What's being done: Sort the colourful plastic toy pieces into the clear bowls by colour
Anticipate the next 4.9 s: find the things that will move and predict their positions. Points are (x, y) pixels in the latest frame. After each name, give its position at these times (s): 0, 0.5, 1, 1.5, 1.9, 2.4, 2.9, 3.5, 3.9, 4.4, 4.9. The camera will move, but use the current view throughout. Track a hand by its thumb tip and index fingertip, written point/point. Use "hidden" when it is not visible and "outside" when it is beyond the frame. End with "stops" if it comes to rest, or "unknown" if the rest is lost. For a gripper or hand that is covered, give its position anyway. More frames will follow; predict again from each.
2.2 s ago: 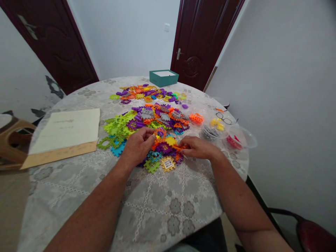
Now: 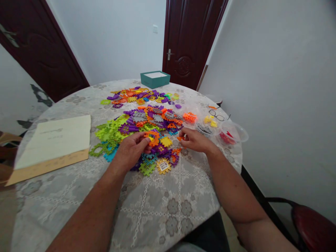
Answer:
orange plastic frame piece: (152, 139) (155, 138) (157, 140) (157, 139) (160, 141) (159, 140) (197, 105) (189, 116) stops
orange plastic frame piece: (153, 139) (156, 140) (158, 141) (158, 139) (161, 142) (159, 141) (197, 106) hidden hidden hidden hidden
orange plastic gear piece: (180, 139) (159, 144) (158, 141) (159, 140) (161, 143) (160, 142) (197, 106) hidden hidden hidden hidden
solid yellow toothed tile: (166, 141) (166, 141) (166, 141) (166, 141) (166, 141) (166, 141) (166, 141) (166, 141) (166, 141) (170, 134) (161, 137)
left hand: (152, 139)/(152, 137) (156, 141)/(156, 137) (158, 143)/(158, 139) (158, 141)/(157, 137) (161, 144)/(161, 138) (159, 144)/(161, 138) (138, 132)/(140, 131) (135, 132)/(138, 131) (134, 131)/(137, 131) (136, 133)/(139, 132) (155, 142)/(154, 136)
right hand: (182, 142)/(181, 139) (163, 137)/(166, 138) (162, 137)/(166, 136) (164, 136)/(166, 134) (161, 140)/(161, 135) (163, 142)/(163, 139) (199, 106)/(200, 104) (194, 107)/(191, 107) (177, 140)/(172, 139) (172, 137)/(172, 140) (164, 140)/(162, 136)

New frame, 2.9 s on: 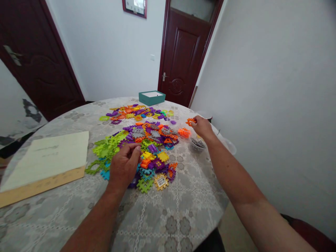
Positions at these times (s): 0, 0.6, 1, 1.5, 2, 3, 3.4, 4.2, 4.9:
orange plastic frame piece: (191, 122) (184, 131) stops
solid yellow toothed tile: (163, 157) (163, 157) (163, 157) (167, 148) (160, 152) (137, 143) (140, 145) (144, 148) (144, 150)
purple toothed tile: hidden hidden hidden hidden hidden hidden (164, 158) (171, 155) (165, 163)
left hand: (139, 148)/(140, 147) (137, 147)/(139, 146) (136, 147)/(138, 146) (138, 148)/(140, 148) (155, 156)/(153, 151) (136, 146)/(136, 149) (137, 147)/(138, 150) (142, 151)/(142, 151) (143, 151)/(141, 148)
right hand: (193, 123)/(193, 121) (188, 123)/(185, 123) (174, 155)/(170, 154) (169, 151)/(169, 154) (162, 155)/(160, 151) (156, 170)/(155, 161) (167, 153)/(164, 152) (171, 153)/(168, 152) (168, 162)/(163, 160)

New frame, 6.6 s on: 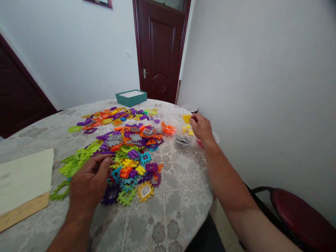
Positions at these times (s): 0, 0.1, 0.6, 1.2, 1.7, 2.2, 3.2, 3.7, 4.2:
solid yellow toothed tile: (187, 119) (189, 119) (186, 133) stops
purple toothed tile: (152, 168) (152, 168) (152, 168) (152, 168) (137, 166) (129, 164) (136, 165) (136, 163) (134, 164)
purple toothed tile: (156, 179) (156, 179) (156, 179) (156, 179) (154, 178) (151, 176) (141, 165) (139, 164) (136, 165)
left hand: (110, 159)/(110, 156) (108, 159)/(108, 156) (102, 159)/(104, 157) (107, 161)/(111, 158) (136, 170)/(138, 161) (127, 166)/(128, 158) (134, 171)/(137, 160) (137, 170)/(137, 164) (132, 170)/(132, 156)
right hand: (192, 119)/(190, 118) (194, 119)/(192, 118) (189, 123)/(187, 121) (154, 174)/(148, 164) (142, 178)/(133, 159) (155, 179)/(146, 172) (145, 164)/(144, 158) (145, 163)/(145, 158) (142, 168)/(142, 163)

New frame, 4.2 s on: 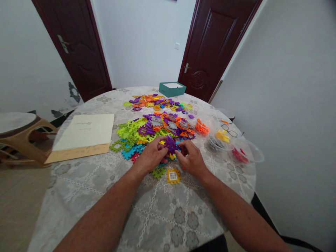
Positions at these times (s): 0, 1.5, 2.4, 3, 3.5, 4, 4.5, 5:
purple toothed tile: (171, 146) (173, 147) (174, 149) (186, 133) (192, 106) (193, 107) (190, 117) (190, 117)
purple toothed tile: (172, 147) (173, 148) (174, 151) (186, 135) (193, 106) (194, 107) hidden hidden
left hand: (168, 150)/(169, 138) (174, 156)/(174, 141) (175, 150)/(174, 146) (161, 138)/(161, 137) (158, 138)/(160, 137) (157, 137)/(160, 138) (150, 132)/(152, 132) (149, 131)/(151, 131)
right hand: (177, 152)/(177, 148) (178, 149)/(177, 144) (177, 150)/(175, 146) (189, 138)/(188, 134) (192, 107)/(193, 107) (192, 109)/(193, 108) (190, 110)/(188, 108) (184, 141)/(186, 138)

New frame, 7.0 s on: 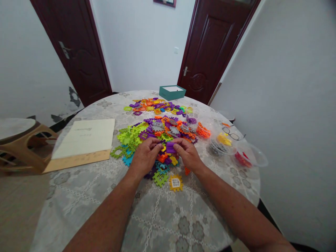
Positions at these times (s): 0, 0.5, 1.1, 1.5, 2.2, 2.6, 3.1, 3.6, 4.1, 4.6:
purple connector block: (170, 147) (177, 140) (194, 114) hidden hidden hidden hidden hidden hidden hidden
light blue toothed frame: hidden hidden hidden hidden hidden hidden (186, 154) (184, 167) (182, 168) (181, 168)
green toothed window tile: (160, 178) (160, 178) (160, 178) (160, 178) (178, 160) (186, 152) (195, 148) (196, 146) (177, 159) (168, 159)
left hand: (163, 145)/(163, 143) (162, 141)/(163, 140) (145, 134)/(147, 135) (136, 133)/(138, 132) (138, 133)/(140, 133) (156, 141)/(158, 142) (168, 151)/(169, 151) (173, 155)/(174, 153) (173, 156)/(174, 150) (166, 158)/(170, 154)
right hand: (174, 145)/(173, 145) (181, 137)/(181, 139) (196, 112)/(197, 112) (184, 122)/(183, 123) (165, 176)/(161, 170) (185, 155)/(182, 145) (198, 142)/(191, 142) (200, 143)/(193, 140) (178, 167)/(176, 150) (185, 168)/(188, 167)

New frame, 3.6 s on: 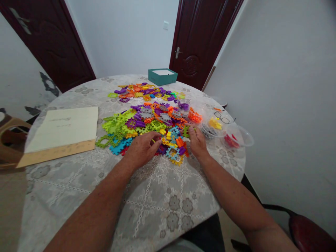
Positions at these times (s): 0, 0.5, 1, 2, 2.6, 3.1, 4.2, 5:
light blue toothed frame: (173, 153) (172, 153) (171, 154) (162, 137) (161, 139) (163, 139) (147, 127) (149, 128)
light blue toothed window tile: hidden hidden (175, 133) (174, 133) (175, 133) (164, 139) (148, 128) (150, 128)
green toothed window tile: (185, 132) (166, 145) (157, 146) hidden hidden hidden (156, 147) (156, 147)
left hand: (162, 141)/(163, 139) (161, 142)/(162, 136) (155, 144)/(159, 141) (158, 138)/(156, 138) (157, 137)/(155, 139) (159, 136)/(157, 139) (148, 127)/(144, 126) (151, 128)/(146, 127)
right hand: (189, 128)/(183, 125) (167, 153)/(164, 136) (175, 153)/(178, 152) (176, 137)/(174, 129) (180, 136)/(180, 135) (173, 144)/(171, 144) (184, 138)/(182, 136) (182, 141)/(179, 139)

